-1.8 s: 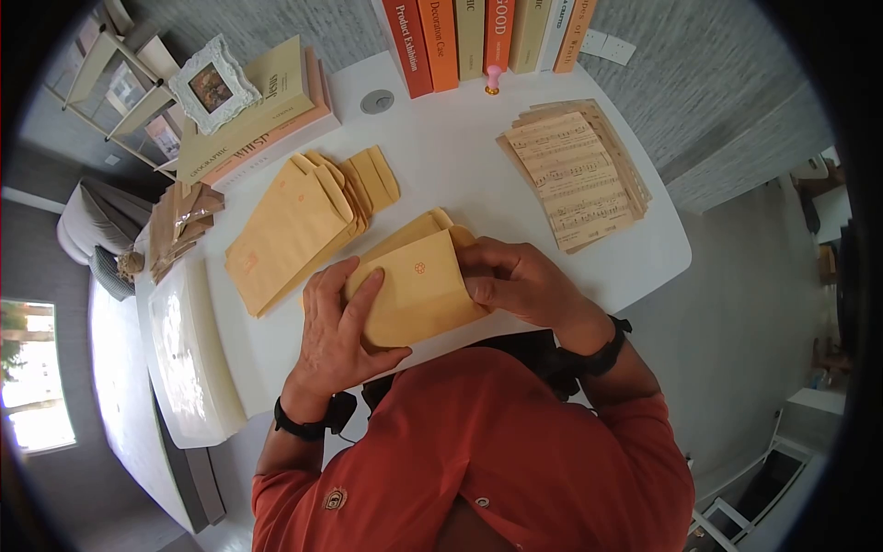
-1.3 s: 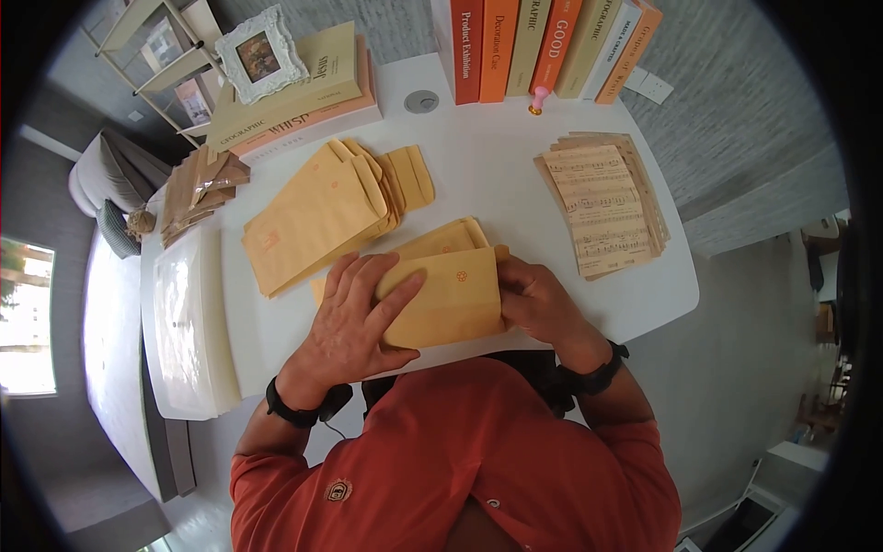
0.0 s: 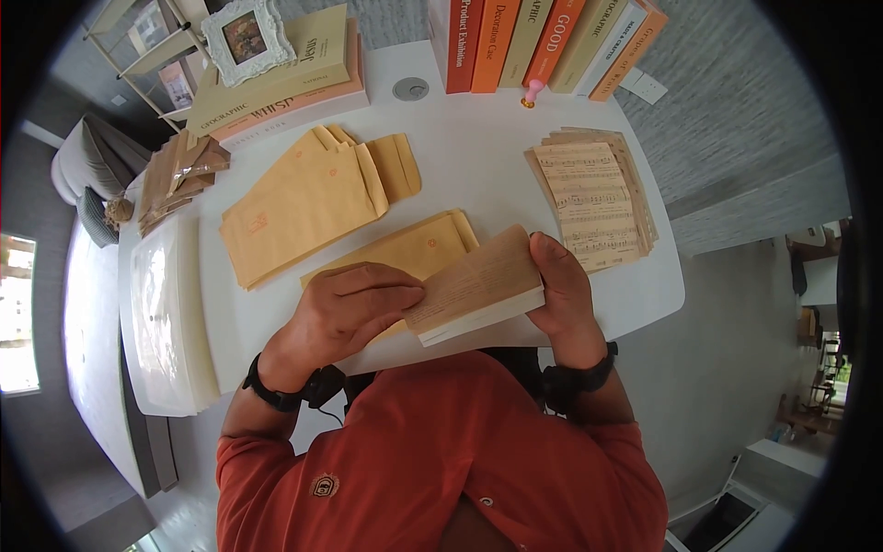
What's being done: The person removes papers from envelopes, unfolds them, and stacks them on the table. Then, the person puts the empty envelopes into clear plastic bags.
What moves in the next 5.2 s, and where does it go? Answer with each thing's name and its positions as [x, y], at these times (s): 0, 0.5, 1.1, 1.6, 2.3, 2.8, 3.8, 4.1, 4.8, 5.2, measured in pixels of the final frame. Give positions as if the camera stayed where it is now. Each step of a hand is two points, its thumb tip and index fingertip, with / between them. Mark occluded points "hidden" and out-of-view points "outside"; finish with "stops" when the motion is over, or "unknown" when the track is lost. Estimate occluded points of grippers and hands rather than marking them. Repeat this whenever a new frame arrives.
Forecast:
yellow kraft envelope: [397, 259] [397, 259] [397, 259] [397, 259] [397, 259] [397, 259] [425, 292] [415, 294] [289, 215] [289, 215]
brown newsprint-style paper sheets: [475, 286] [474, 293] [445, 271] [492, 328] [580, 206] [602, 200] stops
cream paper sheets with text and music: hidden hidden hidden hidden hidden hidden hidden hidden [478, 263] [458, 298]
left hand: [405, 316]/[419, 296] [401, 327]/[407, 295] [357, 253]/[350, 201] [428, 376]/[462, 314] [500, 263]/[497, 232] [590, 236]/[569, 213] [419, 342]/[423, 254] [416, 343]/[429, 264] [372, 316]/[393, 256] [378, 304]/[379, 280]
right hand: [545, 232]/[511, 244] [552, 236]/[509, 243] [519, 277]/[522, 281] [551, 281]/[550, 285] [624, 214]/[621, 209] [645, 192]/[651, 185] [500, 279]/[496, 260] [494, 288]/[488, 268] [537, 244]/[530, 242] [511, 265]/[511, 263]

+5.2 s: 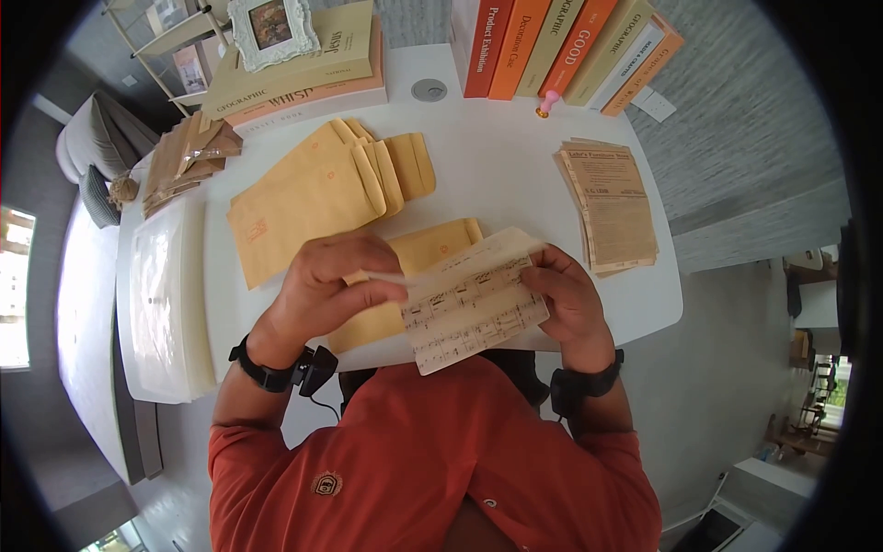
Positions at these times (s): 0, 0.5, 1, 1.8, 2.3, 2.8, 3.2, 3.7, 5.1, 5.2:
yellow kraft envelope: [403, 268] [403, 268] [403, 268] [403, 268] [464, 298] [433, 305] [307, 194] [293, 205] stops
cream paper sheets with text and music: [469, 297] [481, 278] [470, 281] [623, 211] [617, 218] stops
cream sheet-music papers: hidden hidden hidden hidden hidden hidden [520, 234] [484, 283] [459, 314] [466, 296]
left hand: [394, 296]/[398, 273] [405, 313]/[419, 296] [376, 224]/[382, 196] [437, 320]/[441, 245] [442, 340]/[461, 256] [434, 346]/[465, 280] [328, 251]/[344, 167] [419, 327]/[424, 311] [377, 273]/[384, 243] [392, 288]/[406, 265]
right hand: [523, 268]/[523, 266] [534, 259]/[523, 247] [563, 297]/[553, 269] [656, 187]/[655, 183] [525, 312]/[527, 288] [496, 293]/[499, 277] [582, 244]/[582, 250] [545, 268]/[536, 254] [545, 345]/[537, 316] [544, 324]/[539, 302]

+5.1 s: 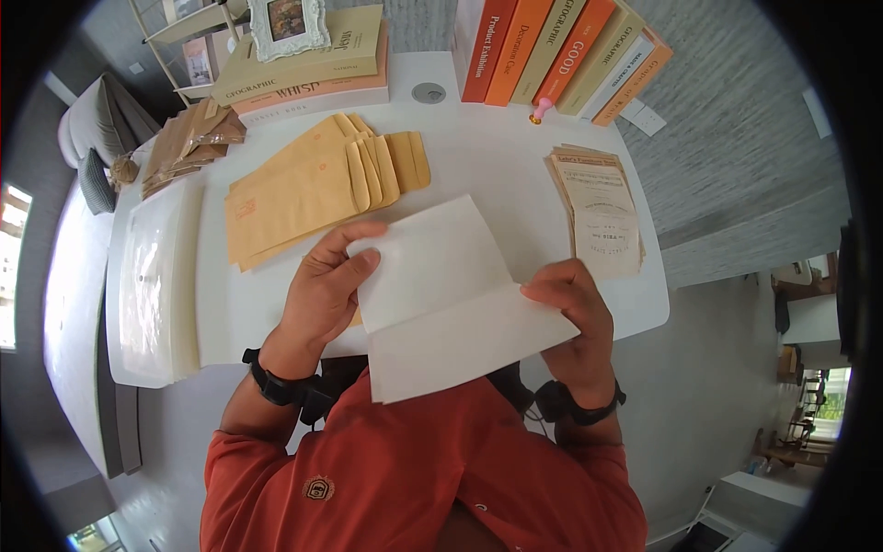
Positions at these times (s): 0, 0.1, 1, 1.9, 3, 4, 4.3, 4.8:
yellow kraft envelope: [357, 315] [357, 315] [357, 315] [395, 326] [405, 330] [395, 303] [316, 196] [301, 209]
cream sheet-music papers: [448, 299] [456, 283] [599, 220] stops
tan sheet-music papers: hidden hidden hidden hidden hidden [480, 302] [498, 245] [468, 300]
left hand: [372, 251]/[380, 223] [385, 268]/[399, 246] [414, 354]/[422, 288] [415, 368]/[414, 301] [414, 370]/[448, 306] [391, 343]/[413, 271] [307, 252]/[318, 159] [396, 320]/[424, 295]
right hand: [534, 326]/[526, 292] [533, 304]/[529, 277] [625, 210]/[631, 194] [477, 314]/[473, 292] [467, 316]/[467, 306] [471, 312]/[465, 288] [551, 265]/[534, 249] [509, 286]/[493, 282]

